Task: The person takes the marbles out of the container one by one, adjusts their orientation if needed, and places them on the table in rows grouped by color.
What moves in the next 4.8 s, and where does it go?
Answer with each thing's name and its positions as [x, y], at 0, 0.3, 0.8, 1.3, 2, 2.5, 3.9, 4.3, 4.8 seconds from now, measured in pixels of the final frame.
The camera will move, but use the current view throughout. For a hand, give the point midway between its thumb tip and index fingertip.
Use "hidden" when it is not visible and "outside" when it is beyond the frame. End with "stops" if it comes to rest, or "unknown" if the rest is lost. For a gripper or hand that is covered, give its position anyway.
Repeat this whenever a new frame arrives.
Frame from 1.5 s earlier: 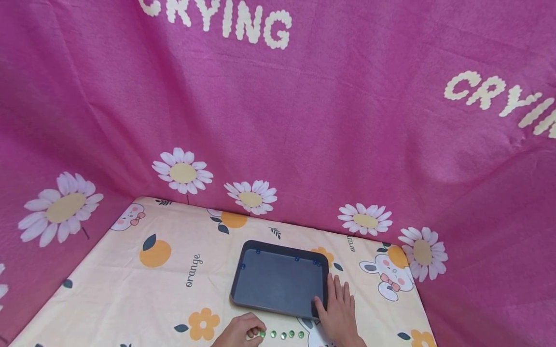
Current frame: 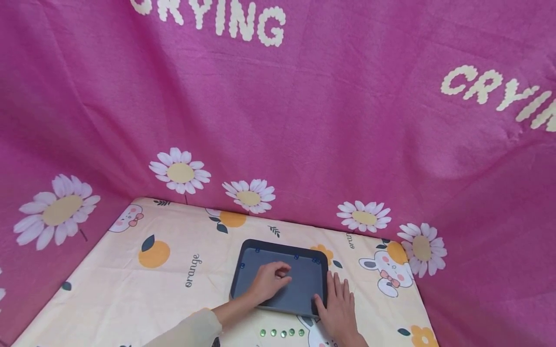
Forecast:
blue glass marble: [296, 257] [296, 257] [296, 257] [296, 257] [295, 257] [294, 259] [302, 301] [307, 329] [308, 341]
left hand: [294, 269] [296, 259] [299, 255] [301, 254] [300, 253] [300, 255] [306, 297] [311, 324] [311, 336]

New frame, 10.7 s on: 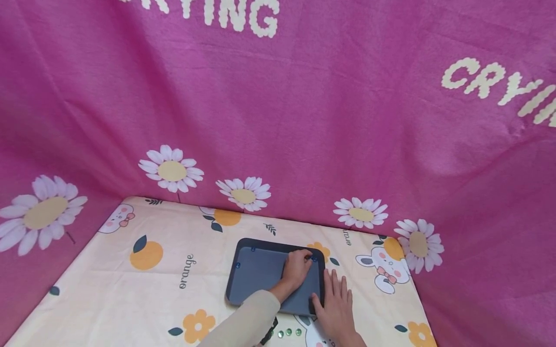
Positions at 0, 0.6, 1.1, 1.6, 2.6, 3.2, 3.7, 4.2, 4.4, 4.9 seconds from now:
blue glass marble: [311, 257] [311, 257] [312, 260] [314, 260] [310, 265] [307, 280] [308, 314] [303, 341] [301, 346] hidden
left hand: [314, 253] [315, 254] [317, 256] [318, 256] [312, 261] [310, 276] [312, 308] [306, 337] [303, 340] [302, 344]

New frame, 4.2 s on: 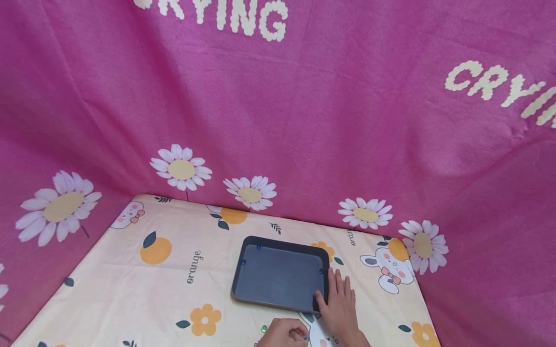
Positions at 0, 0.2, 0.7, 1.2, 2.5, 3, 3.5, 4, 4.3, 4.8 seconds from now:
left hand: [310, 333] [307, 337] [306, 340] [306, 341] [306, 340] [306, 339] [308, 335] [313, 299] [311, 276] [314, 271]

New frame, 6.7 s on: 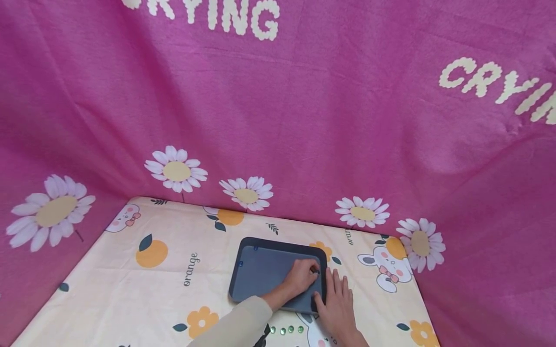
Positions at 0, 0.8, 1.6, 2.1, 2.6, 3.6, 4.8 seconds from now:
blue glass marble: [315, 272] [310, 279] [302, 315] [295, 335] [293, 342] [292, 345] hidden
left hand: [320, 267] [314, 274] [306, 311] [300, 332] [298, 337] stops

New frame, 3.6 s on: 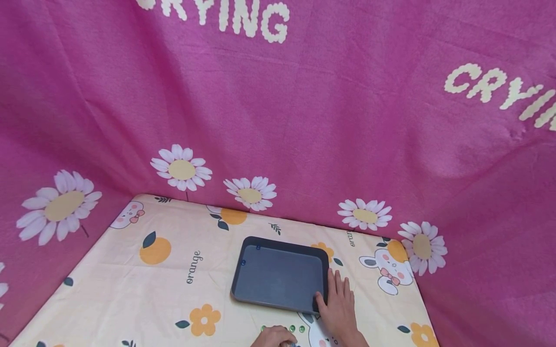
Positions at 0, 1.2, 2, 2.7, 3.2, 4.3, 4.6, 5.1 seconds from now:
left hand: [299, 339] [298, 340] [298, 340] [286, 305] [269, 272] [253, 266] stops

